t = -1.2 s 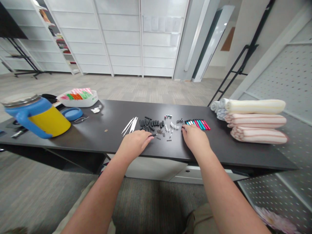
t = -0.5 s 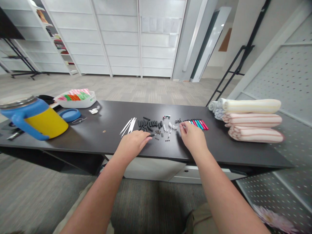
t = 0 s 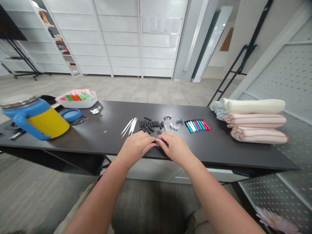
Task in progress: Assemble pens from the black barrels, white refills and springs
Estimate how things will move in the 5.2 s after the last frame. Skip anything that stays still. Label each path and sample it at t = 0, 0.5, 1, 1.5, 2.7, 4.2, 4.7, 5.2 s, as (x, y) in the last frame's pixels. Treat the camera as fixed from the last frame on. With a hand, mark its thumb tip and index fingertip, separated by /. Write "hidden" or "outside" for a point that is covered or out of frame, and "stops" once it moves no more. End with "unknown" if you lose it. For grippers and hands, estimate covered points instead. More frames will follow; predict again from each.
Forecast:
red pen barrel: (155, 142) (152, 138) (154, 137) (149, 136) (153, 138) (156, 137) stops
left hand: (155, 145)/(153, 142) (153, 140)/(153, 138) (153, 140)/(153, 138) (152, 139)/(150, 137) (154, 140)/(153, 137) (153, 141)/(155, 136) (155, 142)/(153, 137) (154, 137)/(153, 135)
right hand: (157, 141)/(157, 143) (162, 134)/(166, 143) (162, 133)/(165, 143) (159, 132)/(162, 139) (155, 141)/(156, 137) (155, 142)/(158, 135) (156, 143)/(157, 137) (157, 137)/(158, 136)

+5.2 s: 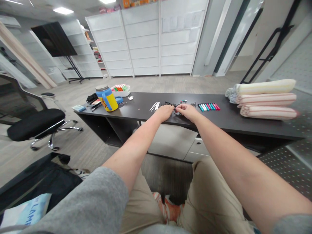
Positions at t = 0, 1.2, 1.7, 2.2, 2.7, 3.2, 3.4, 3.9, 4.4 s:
red pen barrel: (174, 110) (176, 111) (175, 110) (175, 110) (174, 111) (172, 111) (167, 108) (155, 110) (153, 110)
black pen grip section: hidden hidden hidden hidden hidden hidden (170, 108) (158, 110) (157, 109)
left hand: (173, 111)/(172, 110) (179, 114)/(174, 110) (179, 113)/(172, 110) (180, 113)/(172, 110) (181, 113)/(171, 111) (177, 114)/(170, 111) (169, 109)/(161, 111) (158, 110)/(151, 112) (157, 110)/(150, 113)
right hand: (175, 109)/(176, 110) (174, 111)/(175, 112) (174, 111)/(174, 111) (175, 110)/(175, 110) (175, 110)/(175, 110) (175, 110)/(175, 110) (181, 104)/(180, 107) (184, 102)/(182, 103) (172, 109)/(173, 109)

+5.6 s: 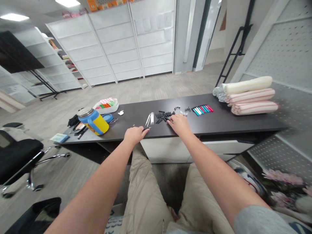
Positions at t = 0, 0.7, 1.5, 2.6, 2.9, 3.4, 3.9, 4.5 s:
red pen barrel: (144, 129) (161, 122) (177, 118) (180, 117) (179, 117) (179, 117) (179, 118) (177, 115)
black pen grip section: (148, 129) (165, 121) (181, 117) (182, 116) (182, 117) (182, 116) (182, 117) (185, 112)
left hand: (149, 130)/(141, 133) (163, 125)/(160, 123) (179, 120)/(174, 120) (181, 118)/(176, 119) (181, 118)/(176, 119) (180, 119)/(177, 119) (181, 118)/(177, 119) (179, 116)/(178, 116)
right hand: (168, 121)/(171, 121) (168, 122)/(168, 125) (184, 118)/(183, 120) (184, 116)/(184, 117) (184, 117)/(183, 117) (184, 115)/(184, 119) (183, 116)/(183, 118) (187, 112)/(186, 113)

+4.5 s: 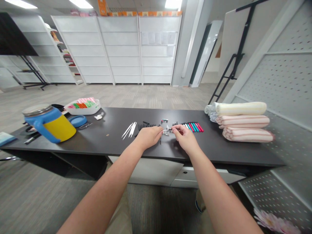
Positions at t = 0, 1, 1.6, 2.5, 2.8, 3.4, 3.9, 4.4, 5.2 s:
red pen barrel: (161, 131) (127, 122) (135, 124) (150, 127) (147, 125) (156, 133) (156, 134) (155, 131) (142, 127)
black pen grip section: (171, 129) (142, 139) (142, 139) hidden hidden hidden hidden hidden hidden
white pen refill: (166, 130) (132, 113) (143, 116) (157, 124) (154, 121) (163, 133) (162, 134) (158, 127) (144, 117)
left hand: (162, 133)/(162, 133) (130, 119)/(132, 121) (138, 121)/(139, 124) (150, 129)/(149, 130) (148, 126)/(147, 128) (155, 134)/(153, 135) (157, 135)/(153, 135) (155, 132)/(153, 130) (145, 124)/(142, 129)
right hand: (173, 129)/(172, 129) (145, 142)/(145, 142) (142, 142)/(141, 142) (169, 124)/(168, 125) (165, 139)/(163, 140) (169, 134)/(168, 130) (168, 135)/(167, 137) (167, 132)/(167, 134) (160, 131)/(160, 133)

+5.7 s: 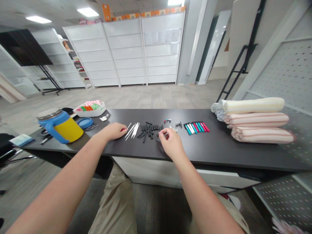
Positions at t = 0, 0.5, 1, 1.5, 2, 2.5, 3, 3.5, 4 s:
red pen barrel: (122, 130) (142, 123) (151, 130) (152, 127) (154, 123) (151, 123) (150, 123) (151, 122) (147, 122)
left hand: (128, 131)/(122, 134) (141, 115)/(144, 120) (150, 120)/(150, 124) (149, 121)/(151, 122) (152, 123)/(154, 119) (153, 123)/(153, 123) (153, 124)/(153, 123) (153, 124)/(153, 123) (152, 122)/(148, 124)
right hand: (161, 133)/(161, 136) (160, 133)/(160, 136) (154, 138)/(154, 141) (159, 133)/(157, 139) (161, 132)/(158, 136) (156, 135)/(157, 137) (158, 134)/(156, 136) (158, 134)/(157, 137) (158, 134)/(159, 136)

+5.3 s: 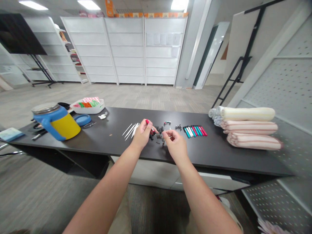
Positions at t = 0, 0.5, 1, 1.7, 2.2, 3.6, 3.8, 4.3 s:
red pen barrel: (149, 124) (149, 123) (149, 123) (151, 124) (177, 127) (186, 139) (190, 137) (188, 135)
right hand: (164, 132)/(165, 135) (172, 124)/(172, 124) (167, 125)/(167, 124) (156, 134)/(156, 131) (180, 136)/(181, 135) (192, 139)/(193, 137) (198, 137)/(198, 136) (185, 136)/(185, 135)

